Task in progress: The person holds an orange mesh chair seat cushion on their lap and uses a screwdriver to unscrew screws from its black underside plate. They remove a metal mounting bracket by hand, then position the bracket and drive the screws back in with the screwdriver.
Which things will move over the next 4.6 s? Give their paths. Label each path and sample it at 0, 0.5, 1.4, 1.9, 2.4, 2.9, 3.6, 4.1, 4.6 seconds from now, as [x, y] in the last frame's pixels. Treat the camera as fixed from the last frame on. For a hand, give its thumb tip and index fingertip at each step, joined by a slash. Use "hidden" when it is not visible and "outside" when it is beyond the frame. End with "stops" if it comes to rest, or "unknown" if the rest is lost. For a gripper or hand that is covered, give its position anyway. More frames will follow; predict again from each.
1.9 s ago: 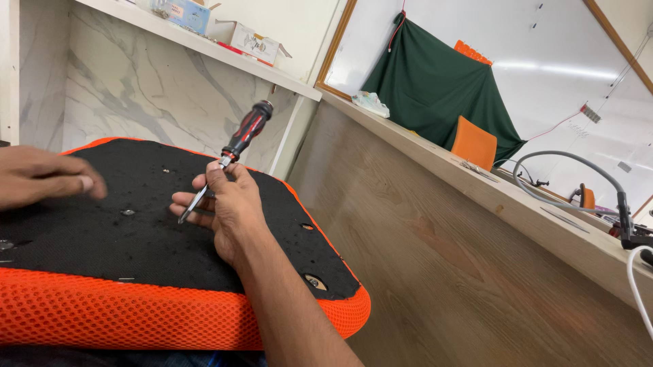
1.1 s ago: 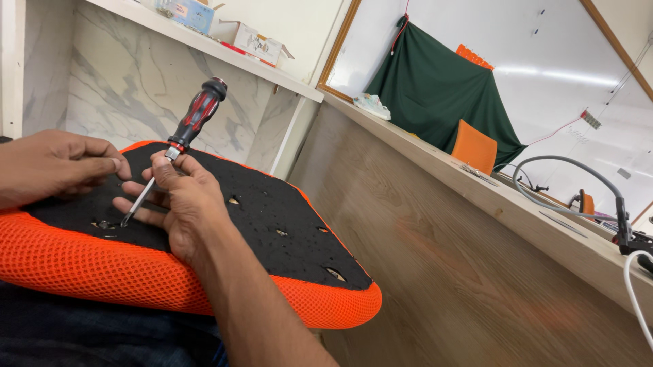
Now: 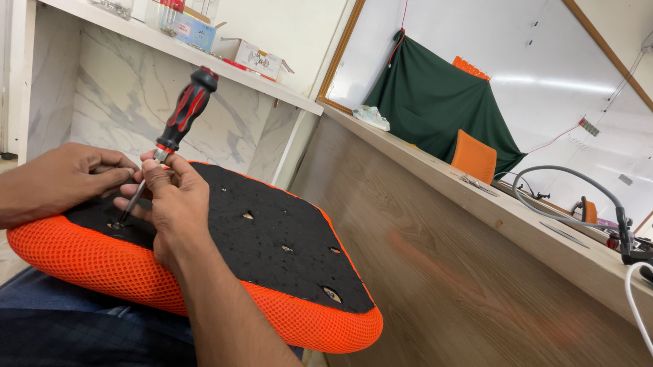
red and black screwdriver: [167, 143] [173, 144] [161, 139] [155, 132] [151, 128] [152, 131] [157, 130] [162, 134] [160, 136]
left hand: [135, 172]/[137, 177] [137, 183]/[139, 189] [131, 215]/[132, 211] [128, 215]/[130, 211] [123, 214]/[128, 212] [126, 214]/[132, 210] [132, 213]/[132, 210] [127, 215]/[128, 208] [129, 219]/[127, 215]
right hand: [146, 159]/[140, 159] [144, 164]/[149, 159] [134, 160]/[130, 169] [135, 155]/[137, 168] [141, 136]/[145, 132] [128, 146]/[123, 151] [140, 161]/[149, 158] [138, 164]/[141, 158] [136, 171]/[145, 168]

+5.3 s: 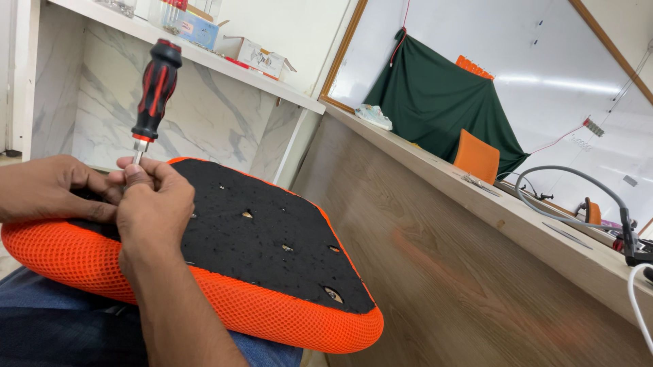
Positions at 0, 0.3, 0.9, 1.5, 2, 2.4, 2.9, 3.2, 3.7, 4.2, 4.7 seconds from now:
red and black screwdriver: [147, 126] [157, 132] [155, 134] [150, 129] [149, 127] [152, 129] [166, 133] [150, 123] [155, 125] [167, 125] [162, 127]
left hand: [123, 217]/[129, 214] [124, 218]/[124, 216] [127, 212]/[129, 215] [127, 215]/[131, 215] [128, 214]/[138, 213] [128, 214]/[133, 212] [129, 214]/[134, 212] [133, 212]/[130, 208] stops
right hand: [129, 165]/[121, 162] [123, 169]/[139, 164] [129, 171]/[136, 165] [135, 169]/[129, 162] [134, 168]/[131, 161] [130, 172]/[138, 163] [137, 172]/[152, 167] [126, 166]/[136, 160] stops

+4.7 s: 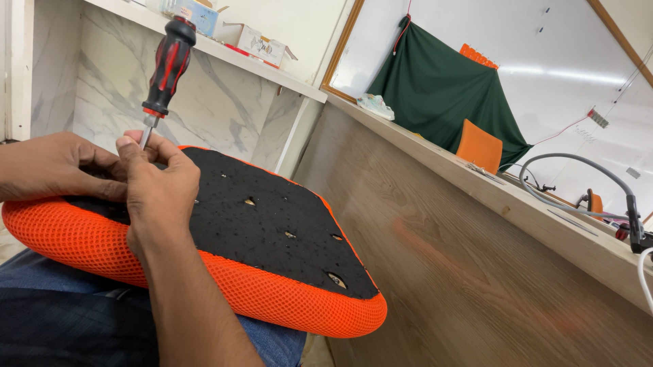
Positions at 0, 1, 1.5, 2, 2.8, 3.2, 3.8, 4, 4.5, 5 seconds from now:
red and black screwdriver: [156, 105] [165, 106] [148, 97] [144, 95] [156, 100] [156, 98] [154, 96] [158, 98] stops
right hand: [124, 142]/[129, 138] [130, 145]/[133, 136] [117, 143]/[126, 135] [121, 143]/[131, 135] [129, 148]/[146, 143] [126, 141]/[130, 140] [126, 142]/[131, 138] [134, 143]/[133, 137] [132, 145]/[140, 143] [132, 140]/[139, 138]

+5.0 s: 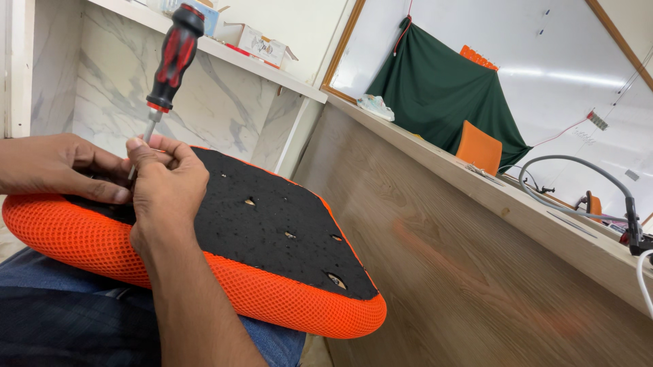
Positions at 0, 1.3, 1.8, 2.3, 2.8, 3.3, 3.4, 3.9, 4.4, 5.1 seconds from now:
red and black screwdriver: [161, 97] [153, 90] [174, 106] [170, 138] [137, 182] [98, 150] [88, 142] stops
left hand: [128, 194]/[136, 189] [132, 193]/[134, 183] [129, 203]/[134, 197] [130, 206]/[127, 198] [120, 204]/[122, 191] [119, 201]/[141, 186] [112, 199]/[131, 190] [120, 197]/[128, 189] [110, 193]/[132, 183] [110, 191]/[131, 182]
right hand: [132, 140]/[140, 137] [132, 134]/[119, 134] [151, 142]/[130, 140] [156, 167]/[147, 164] [157, 198]/[158, 199] [122, 193]/[125, 180] [112, 195]/[126, 195] [107, 188]/[123, 174] [100, 186]/[124, 192] [103, 190]/[104, 192]

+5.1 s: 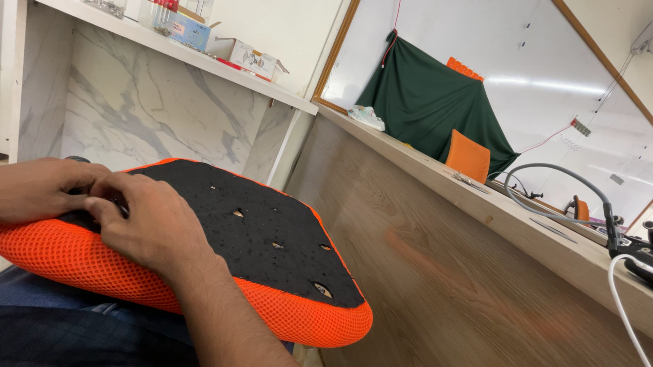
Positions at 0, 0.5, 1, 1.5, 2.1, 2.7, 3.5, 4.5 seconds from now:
right hand: [96, 208]/[97, 209] [106, 204]/[115, 205] [108, 206]/[101, 202] [114, 206]/[100, 200] [109, 200]/[117, 199] [117, 205]/[98, 197] [114, 204]/[101, 199] [109, 205]/[101, 189]

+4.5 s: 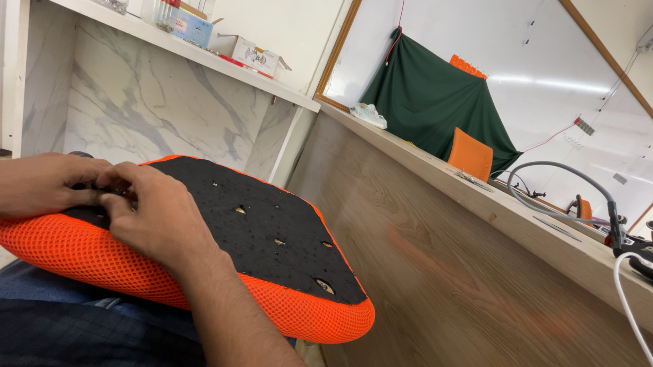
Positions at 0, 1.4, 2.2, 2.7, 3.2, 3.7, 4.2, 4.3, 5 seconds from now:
dark metal screw: hidden [109, 208] [115, 196] [118, 191] stops
right hand: [109, 199]/[101, 183] [117, 204]/[101, 196] [102, 197]/[110, 194] [104, 199]/[125, 176] [96, 195]/[124, 169] [104, 211]/[113, 202] [109, 203]/[120, 171] [100, 208]/[123, 174] [107, 210]/[127, 172]

